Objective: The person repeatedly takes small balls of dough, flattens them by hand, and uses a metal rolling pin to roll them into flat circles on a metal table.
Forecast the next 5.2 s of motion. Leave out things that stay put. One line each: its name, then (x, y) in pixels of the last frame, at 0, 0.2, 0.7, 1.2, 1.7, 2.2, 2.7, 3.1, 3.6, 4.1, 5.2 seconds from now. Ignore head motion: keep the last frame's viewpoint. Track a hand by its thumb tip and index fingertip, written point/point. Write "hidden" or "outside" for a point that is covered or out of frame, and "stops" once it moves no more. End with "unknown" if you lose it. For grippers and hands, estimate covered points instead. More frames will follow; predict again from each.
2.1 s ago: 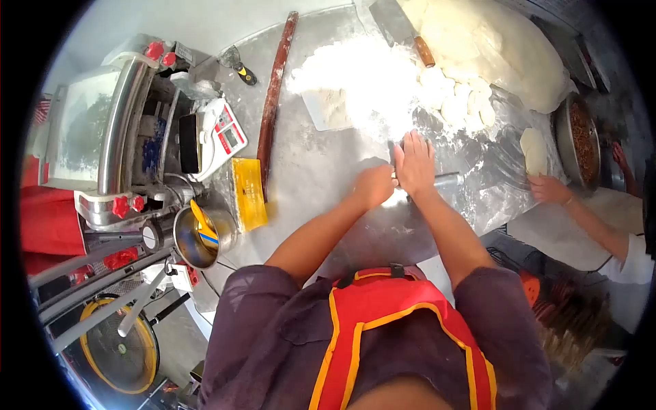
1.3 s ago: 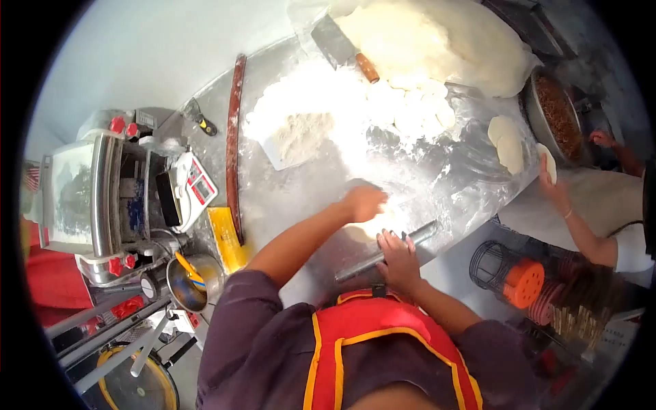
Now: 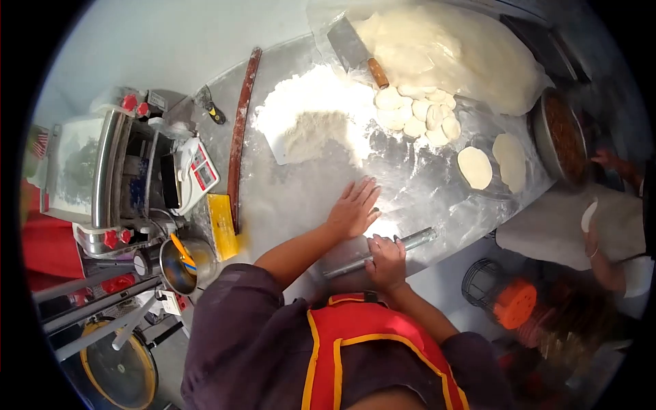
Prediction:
metal rolling pin: (381, 254) (381, 254) (378, 251) (364, 199) (363, 237) (388, 261) (380, 240) (382, 221) (377, 223) (373, 223) (379, 256)
round piece of dough: (354, 216) (360, 212) (365, 225) (364, 210) (360, 209) (362, 205) (369, 219) (367, 222) (362, 226) (358, 225) (344, 229)
left hand: (376, 212)/(376, 189) (386, 208)/(386, 180) (355, 235)/(356, 213) (353, 170)/(342, 144) (339, 248)/(329, 225) (352, 205)/(350, 196) (360, 204)/(355, 201) (366, 206)/(360, 202) (359, 212)/(353, 209) (354, 211)/(349, 210) (331, 216)/(331, 212)
right hand: (367, 262)/(372, 241) (366, 261)/(371, 240) (388, 258)/(387, 243) (384, 176)/(394, 153) (375, 249)/(379, 227) (397, 267)/(398, 246) (377, 224)/(385, 203) (362, 187)/(373, 168) (359, 197)/(369, 175) (356, 198)/(365, 176) (367, 248)/(378, 226)

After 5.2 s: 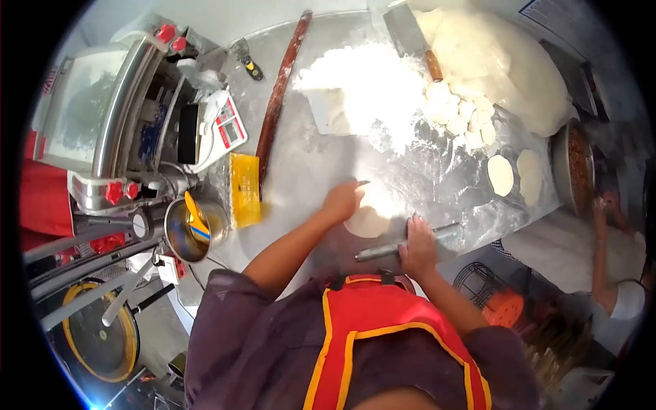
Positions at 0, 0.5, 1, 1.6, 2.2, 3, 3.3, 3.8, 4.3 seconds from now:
metal rolling pin: (408, 243) (412, 247) (414, 242) (414, 243) (412, 242) (401, 224) (412, 180) (402, 215) (410, 239)
round piece of dough: (369, 211) (394, 211) (492, 177) stops
round piece of dough: hidden (434, 109) (441, 101) (420, 159) (403, 191) (389, 210) (397, 190) (396, 197) (398, 212)
left hand: (365, 196)/(363, 192) (414, 205)/(413, 198) (444, 114)/(452, 112) (426, 170)/(432, 155) (428, 198)/(434, 169) (372, 224)/(366, 196) (400, 144)/(394, 116) (375, 219)/(371, 192) (387, 210)/(386, 196)
right hand: (398, 234)/(410, 213) (398, 256)/(409, 227) (396, 249)/(407, 225) (399, 250)/(407, 227) (395, 249)/(405, 228) (406, 231)/(418, 210) (429, 154)/(444, 136) (408, 230)/(415, 212) (411, 230)/(424, 212)

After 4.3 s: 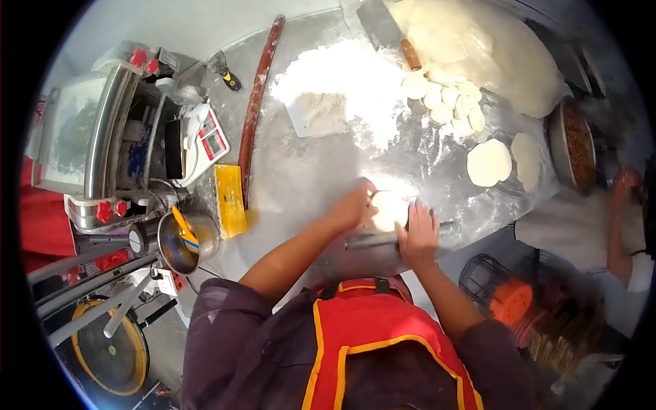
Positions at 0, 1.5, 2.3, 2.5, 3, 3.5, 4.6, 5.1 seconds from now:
metal rolling pin: (400, 237) (393, 237) (391, 222) (391, 227) (391, 225) (400, 239) stops
round piece of dough: (386, 210) (372, 214) (363, 209) (358, 219) (357, 214) (449, 188) (483, 169) (483, 169)
round piece of dough: hidden hidden hidden hidden hidden hidden (369, 193) (391, 190)
left hand: (374, 208)/(373, 195) (362, 208)/(360, 202) (363, 193)/(359, 189) (358, 208)/(360, 203) (355, 207)/(352, 202) (456, 166)/(457, 162) (383, 201)/(391, 181) (414, 187)/(419, 162)
right hand: (401, 228)/(413, 208) (387, 219)/(398, 198) (378, 207)/(391, 184) (379, 211)/(390, 187) (376, 208)/(388, 182) (384, 249)/(390, 221) stops

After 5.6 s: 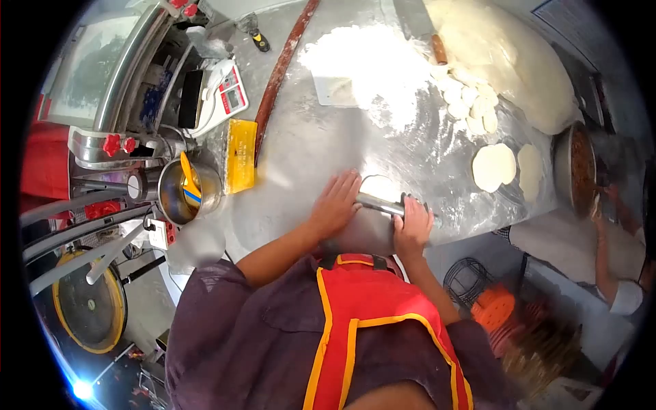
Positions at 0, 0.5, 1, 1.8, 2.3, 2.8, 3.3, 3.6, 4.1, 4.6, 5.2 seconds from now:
metal rolling pin: (388, 207) (410, 152) (386, 192) (403, 215) (402, 218) (402, 218) (401, 219) (407, 182) (398, 190) (402, 181) (403, 213)
round piece of dough: (378, 192) (390, 165) (391, 173) (390, 186) (381, 186) (373, 187) (370, 187) (382, 176) (366, 190) (378, 176) (369, 188)
left hand: (358, 205)/(358, 179) (405, 114)/(400, 83) (389, 167)/(387, 144) (390, 169)/(386, 164) (381, 166)/(380, 159) (376, 166)/(372, 164) (370, 167)/(366, 163) (388, 165)/(379, 165) (373, 167)/(368, 163) (381, 162)/(378, 160) (390, 181)/(396, 171)
right hand: (396, 217)/(408, 197) (432, 129)/(447, 112) (403, 204)/(407, 190) (402, 211)/(416, 191) (396, 216)/(411, 194) (395, 206)/(409, 188) (392, 216)/(407, 194) (391, 147)/(405, 131) (388, 165)/(404, 147) (389, 149)/(407, 129) (389, 217)/(405, 190)

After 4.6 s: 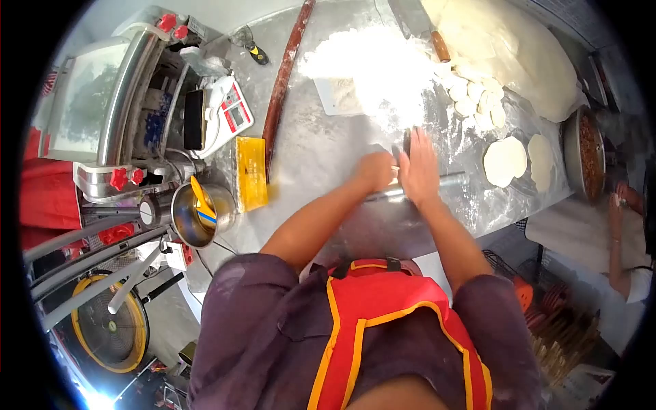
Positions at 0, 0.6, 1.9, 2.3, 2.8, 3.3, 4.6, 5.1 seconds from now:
metal rolling pin: (416, 187) (419, 218) (424, 223) (422, 222) (417, 226) (415, 185) (404, 216) (410, 217)
round piece of dough: (391, 181) (383, 193) (498, 161) stops
round piece of dough: hidden hidden (408, 173) (398, 181) (405, 177) (407, 181) (374, 149) (347, 139)
left hand: (393, 168)/(390, 166) (403, 186)/(408, 175) (411, 181)/(420, 166) (426, 182)/(434, 161) (401, 182)/(402, 164) (393, 173)/(386, 146) (365, 142)/(355, 138) (415, 184)/(425, 158)
right hand: (401, 155)/(416, 133) (405, 222)/(419, 194) (407, 233)/(420, 210) (405, 234)/(417, 211) (429, 232)/(433, 215) (431, 179)/(445, 159) (420, 227)/(427, 214) (416, 226)/(428, 211)

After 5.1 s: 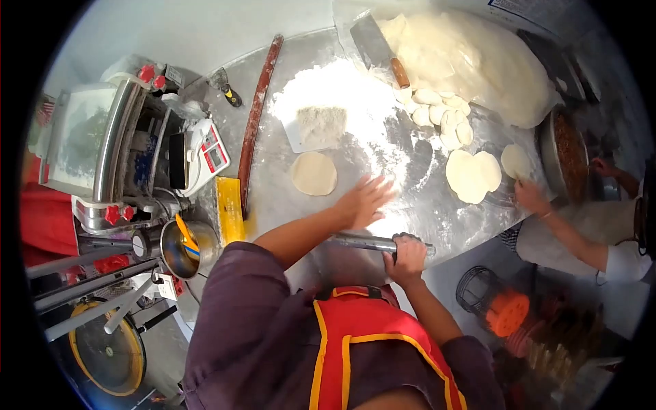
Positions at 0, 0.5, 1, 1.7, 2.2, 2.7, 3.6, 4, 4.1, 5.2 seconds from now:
metal rolling pin: (380, 244) (377, 244) (382, 241) (388, 228) (387, 236) (395, 246) (390, 239) (386, 222) (384, 240) (392, 248)
round piece of dough: (314, 174) (308, 171) (375, 190) (372, 204) (367, 208) (347, 205) (350, 210) (363, 213) (356, 218) (472, 186)
left hand: (383, 211)/(390, 185) (302, 161)/(289, 153) (364, 181)/(363, 170) (372, 187)/(370, 184) (366, 195)/(370, 192) (348, 192)/(346, 180) (353, 198)/(351, 186) (369, 202)/(364, 196) (359, 199)/(355, 194) (441, 137)/(444, 125)
right hand: (387, 252)/(397, 237) (385, 255)/(395, 240) (395, 252)/(401, 238) (387, 212)/(403, 195) (388, 226)/(395, 210) (377, 243)/(396, 222) (372, 231)/(392, 208) (374, 200)/(388, 181) (374, 233)/(389, 212) (373, 260)/(381, 239)

